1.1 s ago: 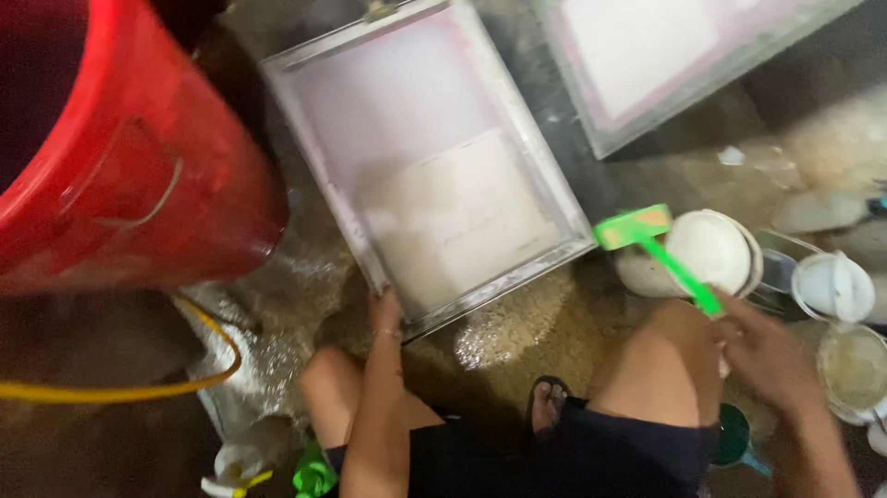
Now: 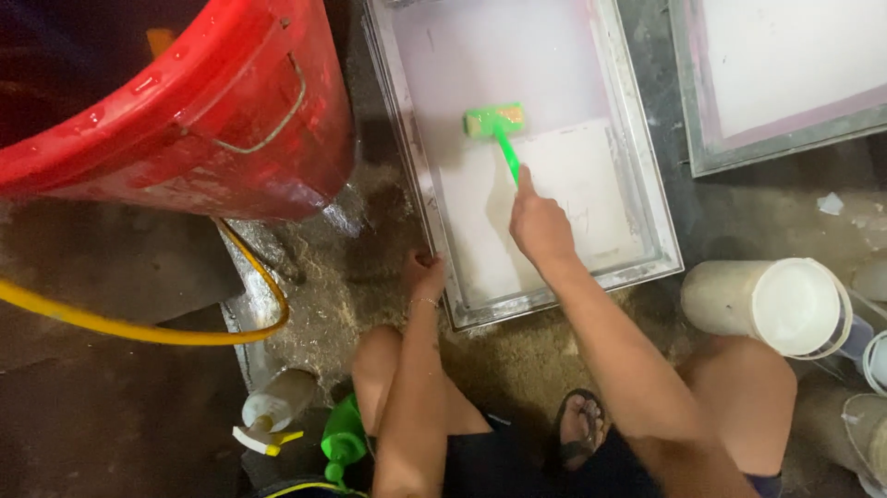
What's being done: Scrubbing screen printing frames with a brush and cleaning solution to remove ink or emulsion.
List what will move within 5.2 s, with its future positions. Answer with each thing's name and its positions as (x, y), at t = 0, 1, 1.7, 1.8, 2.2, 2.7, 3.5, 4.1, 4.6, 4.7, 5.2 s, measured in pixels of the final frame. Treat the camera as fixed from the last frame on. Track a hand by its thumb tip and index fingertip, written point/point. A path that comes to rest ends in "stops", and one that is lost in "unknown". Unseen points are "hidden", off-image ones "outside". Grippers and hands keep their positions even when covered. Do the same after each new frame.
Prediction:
green long-handled scrub brush: (503, 141) (529, 162) (559, 153) (585, 139) (542, 189) (527, 289) (578, 283) (599, 281) (639, 200) (631, 162) (626, 152)
right hand: (519, 214)/(522, 181) (563, 214)/(565, 185) (579, 211)/(578, 182) (580, 201)/(584, 175) (566, 248)/(564, 213) (582, 364)/(577, 330) (630, 364)/(631, 318) (635, 367)/(635, 322) (658, 263)/(656, 229) (652, 234)/(650, 201) (661, 204)/(652, 166)

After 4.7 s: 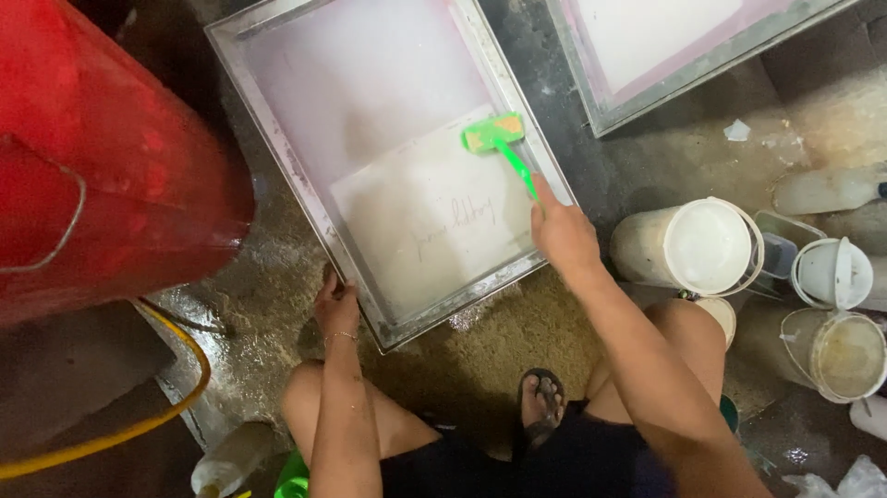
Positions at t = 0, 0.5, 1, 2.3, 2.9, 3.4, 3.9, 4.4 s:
green long-handled scrub brush: (506, 149) (497, 142) (750, 272) (497, 275) (422, 276) (401, 283) (411, 255) (433, 243)
left hand: (349, 282)/(336, 276) (349, 282)/(332, 270) (335, 286)/(326, 293) (348, 286)/(339, 283) (353, 286)/(340, 281) (351, 286)/(337, 278) (354, 288)/(342, 281) (353, 292)/(345, 284)
right hand: (541, 217)/(534, 184) (542, 186)/(528, 149) (787, 343)/(786, 305) (552, 349)/(541, 305) (470, 343)/(456, 304) (452, 361)/(440, 320) (453, 330)/(444, 291) (467, 310)/(458, 274)

